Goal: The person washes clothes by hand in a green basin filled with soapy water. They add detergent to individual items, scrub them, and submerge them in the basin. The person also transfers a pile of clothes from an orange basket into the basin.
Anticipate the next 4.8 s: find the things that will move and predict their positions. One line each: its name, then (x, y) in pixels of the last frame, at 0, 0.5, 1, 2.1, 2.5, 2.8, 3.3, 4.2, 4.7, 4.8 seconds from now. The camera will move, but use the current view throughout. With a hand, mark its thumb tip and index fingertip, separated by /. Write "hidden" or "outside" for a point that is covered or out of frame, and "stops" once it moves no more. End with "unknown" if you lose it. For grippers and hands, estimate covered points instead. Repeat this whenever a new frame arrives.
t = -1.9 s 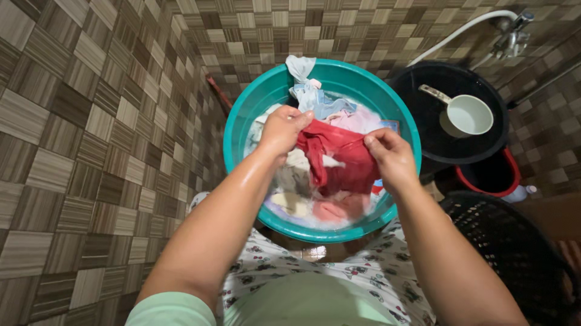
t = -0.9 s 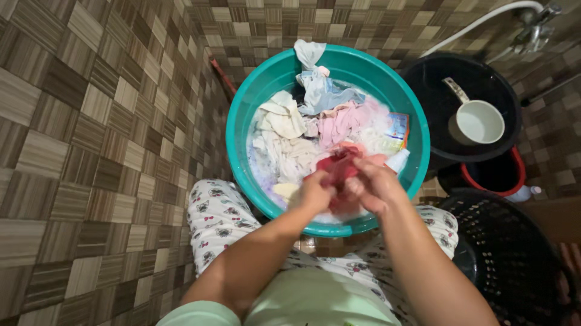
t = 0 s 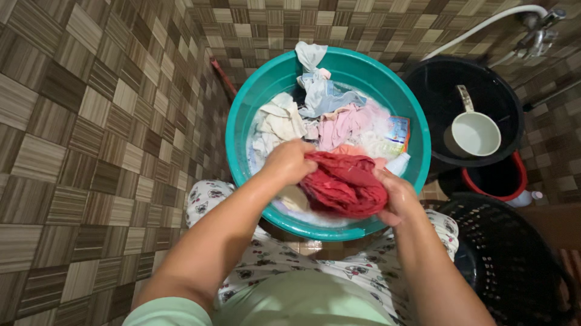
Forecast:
red smiley-print shirt: (345, 184) (342, 183) (373, 179) (350, 170) (356, 173) (332, 182) (322, 177) (323, 163) (327, 173) (333, 164)
left hand: (314, 165)/(316, 151) (318, 159)/(324, 161) (378, 174)/(385, 173) (329, 168)/(339, 167) (289, 150)/(305, 142) (297, 149)/(314, 148) (296, 146)/(320, 149) (312, 132)/(344, 143) (298, 123)/(324, 131) (273, 110)/(296, 118)
right hand: (377, 170)/(362, 164) (378, 175)/(379, 162) (348, 162)/(344, 156) (383, 172)/(373, 146) (425, 191)/(419, 164) (385, 197)/(391, 184) (366, 179)/(366, 173) (368, 177)/(361, 173) (362, 160)/(349, 159) (406, 148)/(399, 146)

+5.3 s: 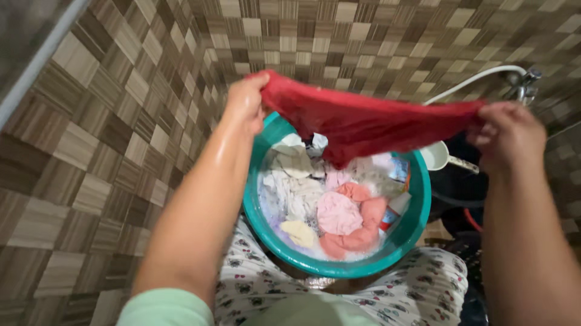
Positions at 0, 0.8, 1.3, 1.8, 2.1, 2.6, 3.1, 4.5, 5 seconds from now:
red smiley-print shirt: (359, 122) (331, 196) (323, 202) (327, 200) (351, 193) (330, 109) (305, 119) (314, 159) (316, 149)
left hand: (266, 74)/(272, 74) (259, 218)/(252, 216) (251, 218)/(247, 221) (276, 190)/(282, 190) (364, 136)/(361, 139) (331, 22)/(329, 32) (265, 42)/(267, 46) (310, 236)/(302, 213) (315, 228)/(307, 211)
right hand: (485, 111)/(492, 110) (376, 259)/(378, 246) (356, 258)/(358, 239) (344, 237)/(345, 222) (368, 152)/(355, 131) (409, 118)/(401, 106) (378, 116)/(370, 106) (331, 255)/(329, 244) (329, 238)/(325, 229)

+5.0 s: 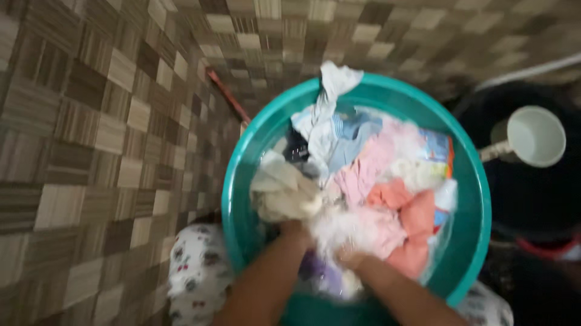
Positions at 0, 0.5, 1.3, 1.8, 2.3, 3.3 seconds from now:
red smiley-print shirt: (315, 224) (312, 304) stops
small white bottle with red and blue label: (443, 205) (443, 205) (443, 205) (360, 269) (410, 236) hidden
coral-orange garment: (410, 222) (410, 222) (353, 250) (316, 244) (297, 244) (268, 214)
light pink garment: (368, 168) (368, 168) (368, 168) (368, 168) (368, 168) (406, 227)
left hand: (318, 244)/(309, 218) (338, 270)/(335, 247) (352, 232)/(347, 225) (332, 295)/(344, 258) (307, 276)/(315, 261) (414, 187)/(410, 190)
right hand: (335, 257)/(331, 243) (368, 271)/(374, 258) (391, 267)/(391, 253) (387, 299)/(381, 271) (433, 269)/(442, 253) (416, 266)/(429, 262)

